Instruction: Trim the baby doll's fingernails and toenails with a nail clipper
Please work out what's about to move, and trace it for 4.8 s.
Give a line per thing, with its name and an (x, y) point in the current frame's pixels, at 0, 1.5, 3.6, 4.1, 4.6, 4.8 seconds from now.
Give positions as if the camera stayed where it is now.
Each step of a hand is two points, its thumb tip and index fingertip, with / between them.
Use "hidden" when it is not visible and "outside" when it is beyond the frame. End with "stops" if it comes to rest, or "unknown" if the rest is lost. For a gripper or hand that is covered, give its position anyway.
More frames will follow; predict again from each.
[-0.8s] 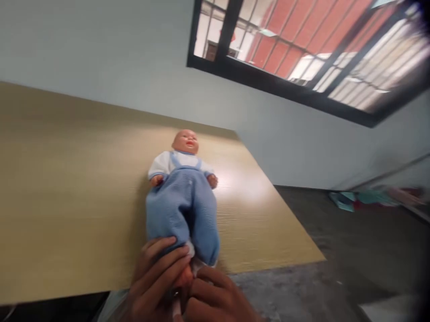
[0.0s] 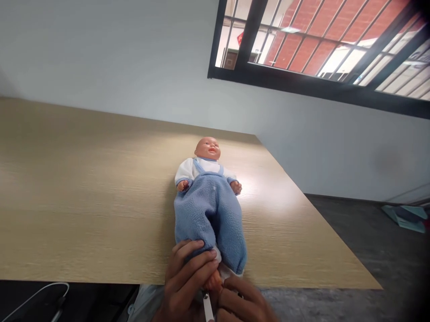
baby doll in blue overalls: (210, 199) (214, 211) (212, 225) (211, 207) (211, 194) (210, 193)
metal nail clipper: (208, 307) (266, 285) hidden (236, 226) (227, 194) (226, 192)
left hand: (209, 281)/(216, 264) (219, 312)/(213, 304) (193, 280)/(205, 274) (200, 234)/(206, 233) (205, 206)/(208, 205) (202, 196)/(202, 195)
right hand: (196, 308)/(207, 317) (257, 299)/(257, 288) unknown

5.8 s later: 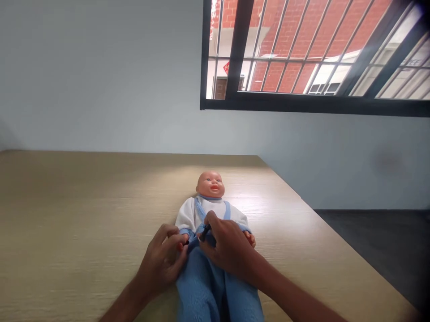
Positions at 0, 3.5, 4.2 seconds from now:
baby doll in blue overalls: (214, 249) (207, 228) (207, 230)
metal nail clipper: (205, 233) (187, 236) (184, 241)
left hand: (182, 243)/(189, 239) (190, 229)/(194, 232) (190, 228)/(195, 231)
right hand: (204, 234)/(208, 230) (189, 240)/(186, 240) (194, 242)/(178, 231)

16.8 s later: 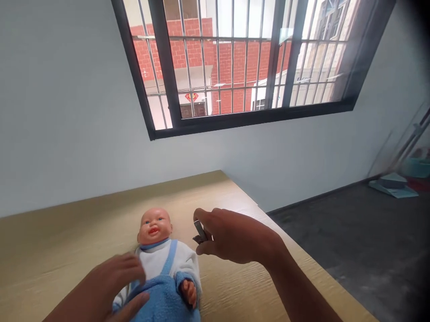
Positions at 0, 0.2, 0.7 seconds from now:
baby doll in blue overalls: (163, 295) (157, 303) (137, 290)
metal nail clipper: (200, 233) (210, 234) (187, 263)
right hand: (202, 251)/(207, 236) (212, 250)/(213, 239) (185, 275)/(186, 248)

